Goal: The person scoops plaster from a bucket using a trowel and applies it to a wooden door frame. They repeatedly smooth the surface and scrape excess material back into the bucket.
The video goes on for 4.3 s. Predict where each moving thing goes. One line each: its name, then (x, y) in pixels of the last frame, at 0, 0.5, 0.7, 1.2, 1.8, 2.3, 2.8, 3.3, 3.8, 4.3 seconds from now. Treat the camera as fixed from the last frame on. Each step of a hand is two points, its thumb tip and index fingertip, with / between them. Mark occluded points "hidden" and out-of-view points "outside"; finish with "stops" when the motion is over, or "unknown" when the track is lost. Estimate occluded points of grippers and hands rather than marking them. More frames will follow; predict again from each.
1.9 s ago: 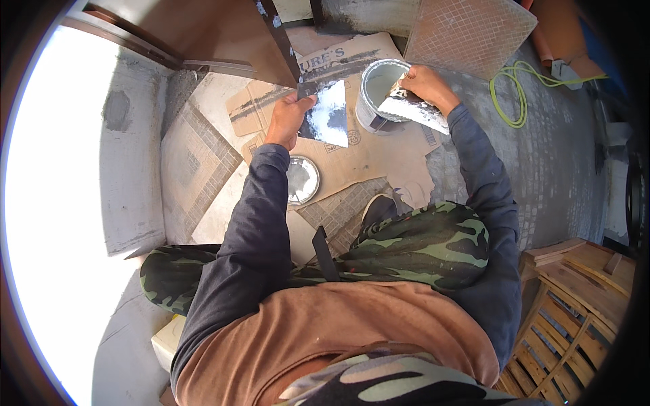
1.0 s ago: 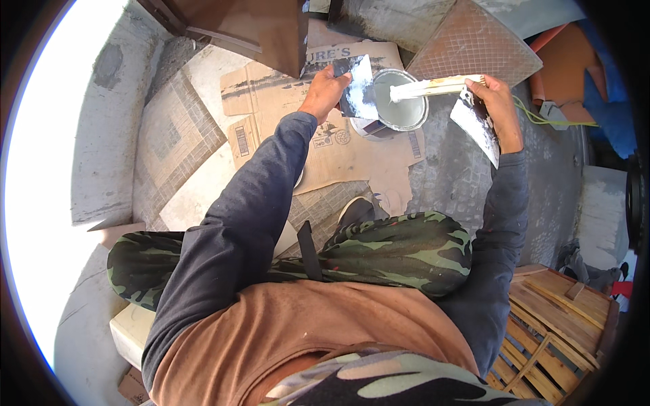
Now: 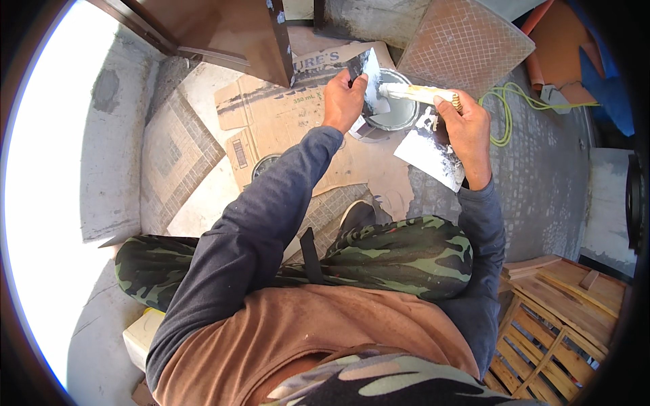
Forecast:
large metal scraper blade: (368, 81) (360, 73) (360, 74) (344, 74) (331, 76) (274, 47) (299, 24) outside (333, 3) (329, 1)
small plaster-stained scraper blade: (432, 150) (419, 116) (397, 102) (392, 75) (377, 70) (350, 60) (292, 110) (302, 89) (294, 83) (308, 87)
wooden stirring stick: (418, 94) (392, 101) stops
left hand: (363, 77)/(363, 78) (345, 57)/(351, 60) (351, 59)/(351, 61) (324, 63)/(332, 64) (313, 63)/(322, 64) (255, 36)/(266, 37) (121, 27)/(145, 11) outside outside outside
right hand: (440, 98)/(441, 95) (430, 92)/(423, 94) (419, 91)/(413, 86) (416, 100)/(401, 84) (404, 95)/(383, 86) (382, 68)/(361, 47) (302, 95)/(300, 91) (304, 94)/(298, 86) (302, 93)/(295, 84) (315, 94)/(312, 88)

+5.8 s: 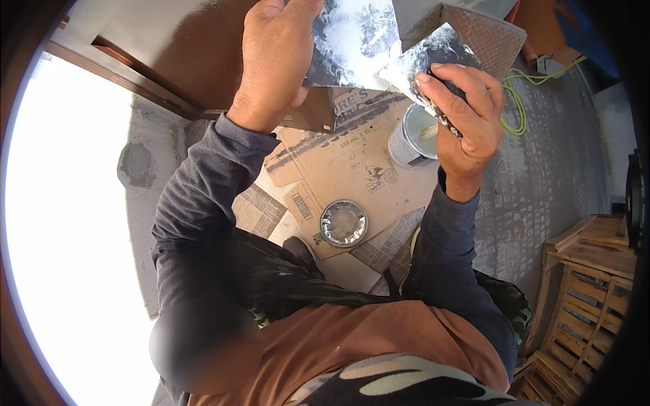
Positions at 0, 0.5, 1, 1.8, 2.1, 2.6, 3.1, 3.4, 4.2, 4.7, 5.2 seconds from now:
large metal scraper blade: (351, 43) hidden hidden hidden hidden hidden hidden hidden hidden (358, 87) (296, 127)
small plaster-stained scraper blade: (432, 69) (327, 157) (319, 138) (321, 137) (316, 142) (316, 145) (323, 131) (317, 147) (320, 138) (352, 153) (338, 137)
left hand: outside outside/(391, 7) outside/(381, 10) (365, 4)/(379, 12) (365, 3)/(379, 10) (363, 5)/(379, 11) outside/(375, 5) (355, 3)/(373, 7) (356, 10)/(375, 12) (337, 21)/(363, 28) (267, 105)/(278, 103)
right hand: (434, 98)/(424, 83) (339, 155)/(340, 151) (322, 139)/(329, 133) (322, 137)/(328, 131) (322, 144)/(328, 138) (323, 148)/(328, 142) (329, 135)/(332, 128) (326, 148)/(330, 143) (326, 138)/(329, 133) (370, 152)/(372, 147) (362, 141)/(331, 146)

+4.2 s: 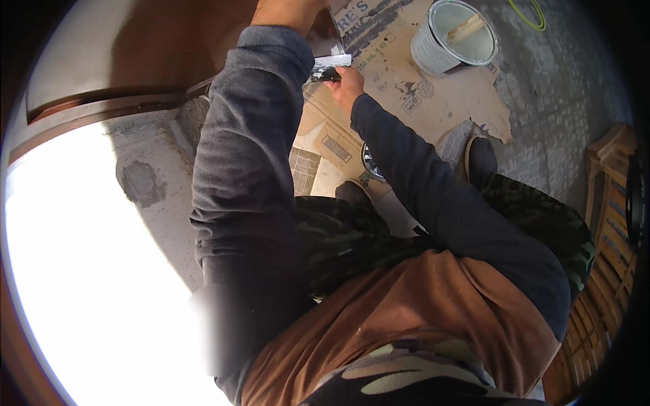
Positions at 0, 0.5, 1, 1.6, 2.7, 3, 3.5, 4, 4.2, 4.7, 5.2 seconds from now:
large metal scraper blade: hidden outside (302, 66) (237, 87) outside outside outside (253, 26) (201, 10) (226, 14) (237, 26)
small plaster-stained scraper blade: (329, 67) (376, 74) (371, 63) (356, 44) (365, 13) (368, 7) (366, 16) (363, 24) (357, 22) (399, 8) (354, 14)
left hand: outside outside (252, 53)/(266, 45) (196, 96)/(214, 68) unknown
right hand: (336, 65)/(338, 58) (397, 68)/(397, 63) (408, 61)/(367, 77) (373, 52)/(355, 41) (367, 30)/(338, 18) (373, 21)/(342, 14) (369, 43)/(346, 24) (374, 39)/(350, 14) (357, 20)/(351, 17) (397, 22)/(387, 5) (386, 30)/(346, 19)

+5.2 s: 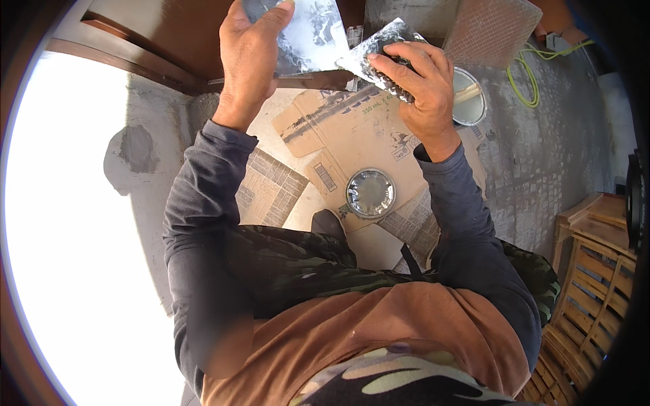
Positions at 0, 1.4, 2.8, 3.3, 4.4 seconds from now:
large metal scraper blade: (305, 35) outside outside outside outside
small plaster-stained scraper blade: (384, 58) (327, 72) (331, 66) (318, 56) (331, 66)
left hand: (283, 2)/outside outside outside outside outside
right hand: (402, 77)/(378, 60) (327, 73)/(340, 66) (328, 61)/(347, 55) (320, 60)/(337, 52) (331, 65)/(344, 55)

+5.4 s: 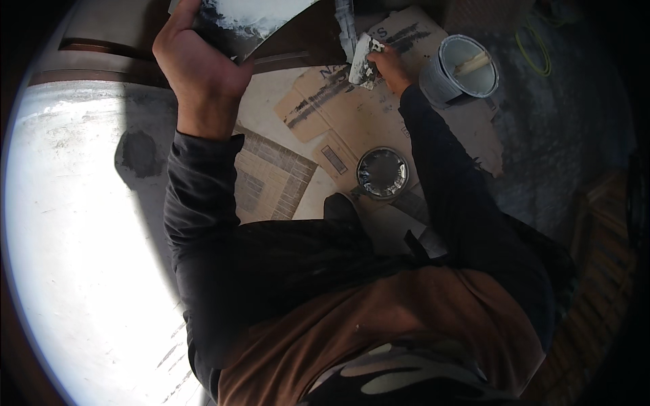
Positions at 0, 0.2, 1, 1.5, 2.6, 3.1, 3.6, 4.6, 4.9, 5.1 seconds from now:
large metal scraper blade: (249, 18) (256, 23) (268, 50) (249, 35) (282, 20) (282, 22) (283, 25) (277, 22) (303, 32) (279, 29)
small plaster-stained scraper blade: (366, 61) (398, 41) (333, 38) (307, 38) (313, 69) (309, 74) (309, 70) (326, 73) (352, 26) (367, 17)
left hand: outside outside (250, 27)/(257, 23) (200, 21)/(209, 15) outside outside outside outside (242, 3)/outside outside
right hand: (371, 55)/(371, 48) (406, 43)/(405, 26) (361, 59)/(335, 43) (338, 59)/(305, 40) (318, 70)/(324, 65) (315, 78)/(321, 69) (312, 74)/(320, 66) (337, 72)/(340, 60) (370, 46)/(357, 17) (390, 33)/(359, 10)

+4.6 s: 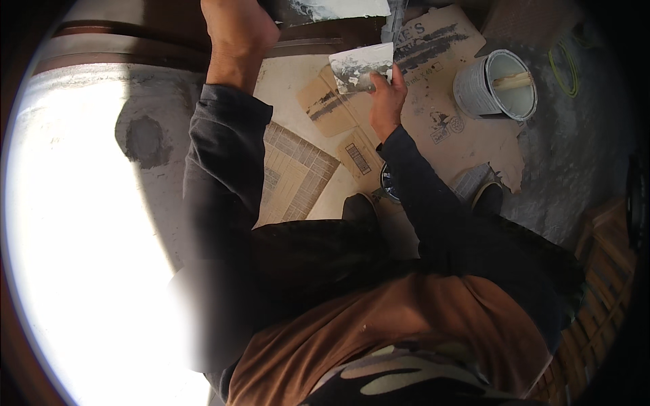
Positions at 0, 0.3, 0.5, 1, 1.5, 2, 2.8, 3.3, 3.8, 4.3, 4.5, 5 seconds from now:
large metal scraper blade: (327, 9) (362, 29) (337, 21) (277, 10) (351, 6) (347, 0) (319, 5) (321, 1) outside (337, 0) (330, 1) outside
small plaster-stained scraper blade: (362, 68) (427, 37) (447, 30) (354, 96) (333, 70) (329, 64) (323, 57) (322, 47) (320, 57) (325, 53) (327, 66) (325, 65)
right hand: (375, 69)/(378, 56) (440, 63)/(439, 30) (463, 53)/(445, 23) (370, 94)/(370, 75) (340, 74)/(351, 70) (333, 62)/(342, 59) (331, 59)/(338, 53) (334, 48)/(338, 44) (325, 48)/(327, 47) (331, 51)/(338, 45) (332, 65)/(339, 57) (332, 63)/(337, 56)

